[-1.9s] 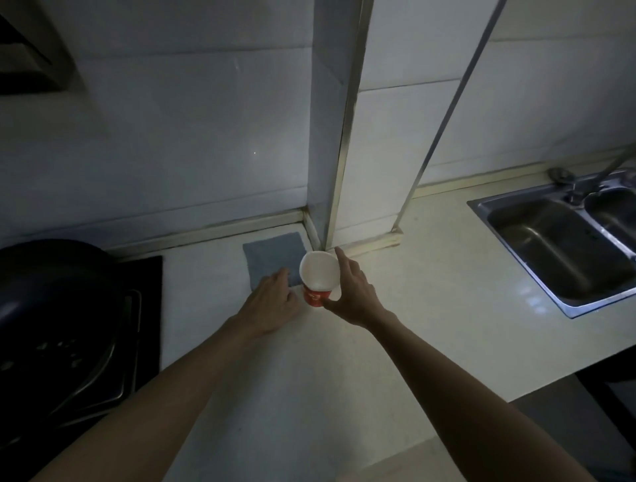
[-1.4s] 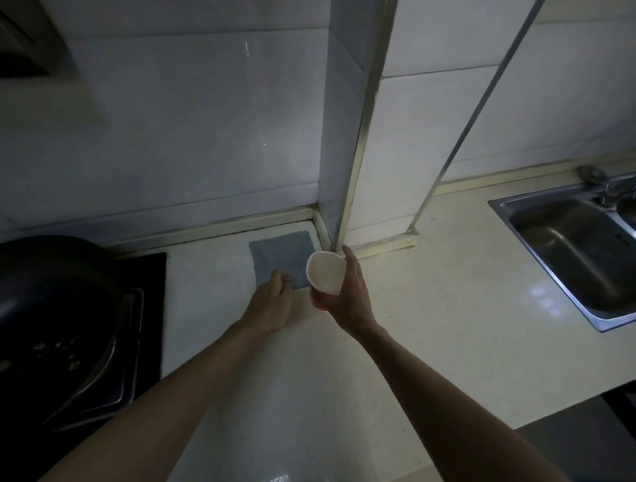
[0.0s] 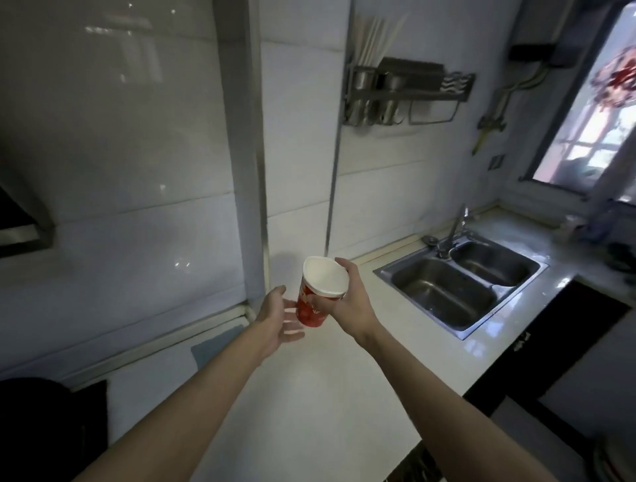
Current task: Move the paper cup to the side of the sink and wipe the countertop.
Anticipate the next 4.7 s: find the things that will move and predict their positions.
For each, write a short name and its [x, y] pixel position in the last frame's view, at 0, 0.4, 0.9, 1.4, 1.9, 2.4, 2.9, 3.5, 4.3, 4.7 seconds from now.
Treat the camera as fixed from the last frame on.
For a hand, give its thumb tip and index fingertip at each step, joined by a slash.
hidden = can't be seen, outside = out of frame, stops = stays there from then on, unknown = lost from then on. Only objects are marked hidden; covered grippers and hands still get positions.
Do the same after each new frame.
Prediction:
red and white paper cup: [320, 292] [429, 270] [591, 297] outside outside outside outside outside [608, 216] [587, 230]
left hand: [284, 289]/[302, 308] [389, 263]/[402, 287] [542, 285]/[554, 314] [626, 282]/[630, 308] [634, 255]/outside outside outside [610, 213]/[613, 229] [580, 220]/[581, 234] [564, 227]/[571, 238]
right hand: [308, 302]/[333, 262] [415, 274]/[439, 238] [572, 300]/[602, 267] outside outside outside outside [627, 215]/outside [596, 219]/[611, 207] [579, 233]/[588, 226]

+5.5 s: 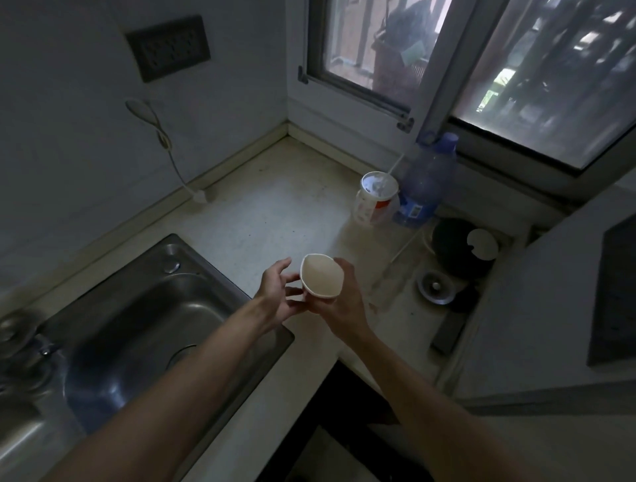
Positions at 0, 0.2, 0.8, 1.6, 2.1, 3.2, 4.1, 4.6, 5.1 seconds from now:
left hand: [291, 261]/[313, 279] [290, 262]/[311, 279] [276, 215]/[280, 240] outside unknown
right hand: [304, 298]/[330, 264] [297, 297]/[331, 261] [327, 228]/[350, 215] outside unknown

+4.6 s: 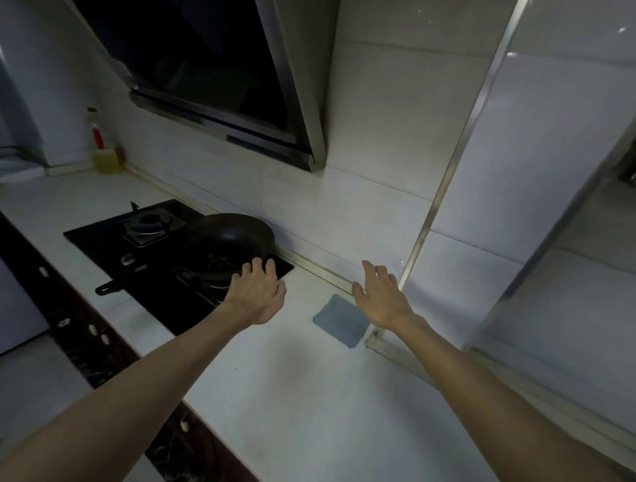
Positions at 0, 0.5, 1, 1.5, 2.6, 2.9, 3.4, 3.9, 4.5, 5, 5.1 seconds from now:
blue-grey cleaning cloth: [343, 320] [343, 320] [343, 320] [343, 320] [341, 324] [316, 339] [357, 406] [308, 354] [357, 396] [308, 367] [307, 384]
left hand: [283, 280]/[269, 261] [285, 279]/[276, 261] [288, 305]/[282, 290] [276, 337]/[281, 317] stops
right hand: [355, 280]/[363, 262] [346, 274]/[354, 262] [346, 298]/[357, 288] [319, 339]/[335, 330] [325, 309]/[340, 301] [297, 323]/[312, 311] [337, 380]/[359, 369] [288, 336]/[305, 324] [335, 370]/[359, 360] [286, 350]/[305, 336] [284, 367]/[304, 350]

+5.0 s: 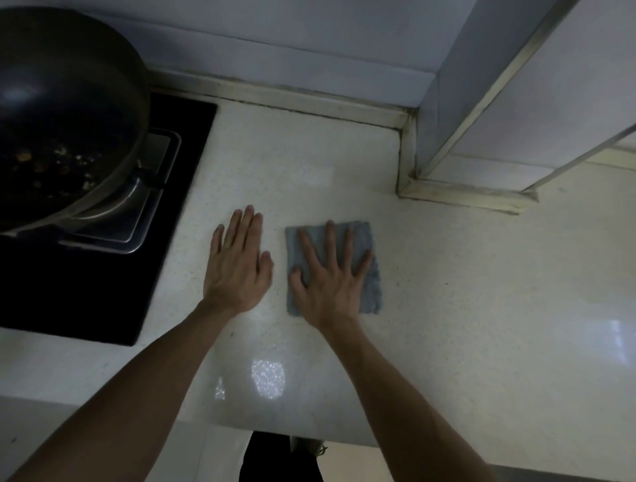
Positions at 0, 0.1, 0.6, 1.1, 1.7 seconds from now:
blue-grey cleaning cloth: [333, 268] [345, 293] [406, 258] [337, 295] [335, 205]
right hand: [292, 267]/[309, 229] [305, 295]/[320, 254] [367, 244]/[392, 211] [295, 300]/[313, 255] [298, 200]/[315, 165]

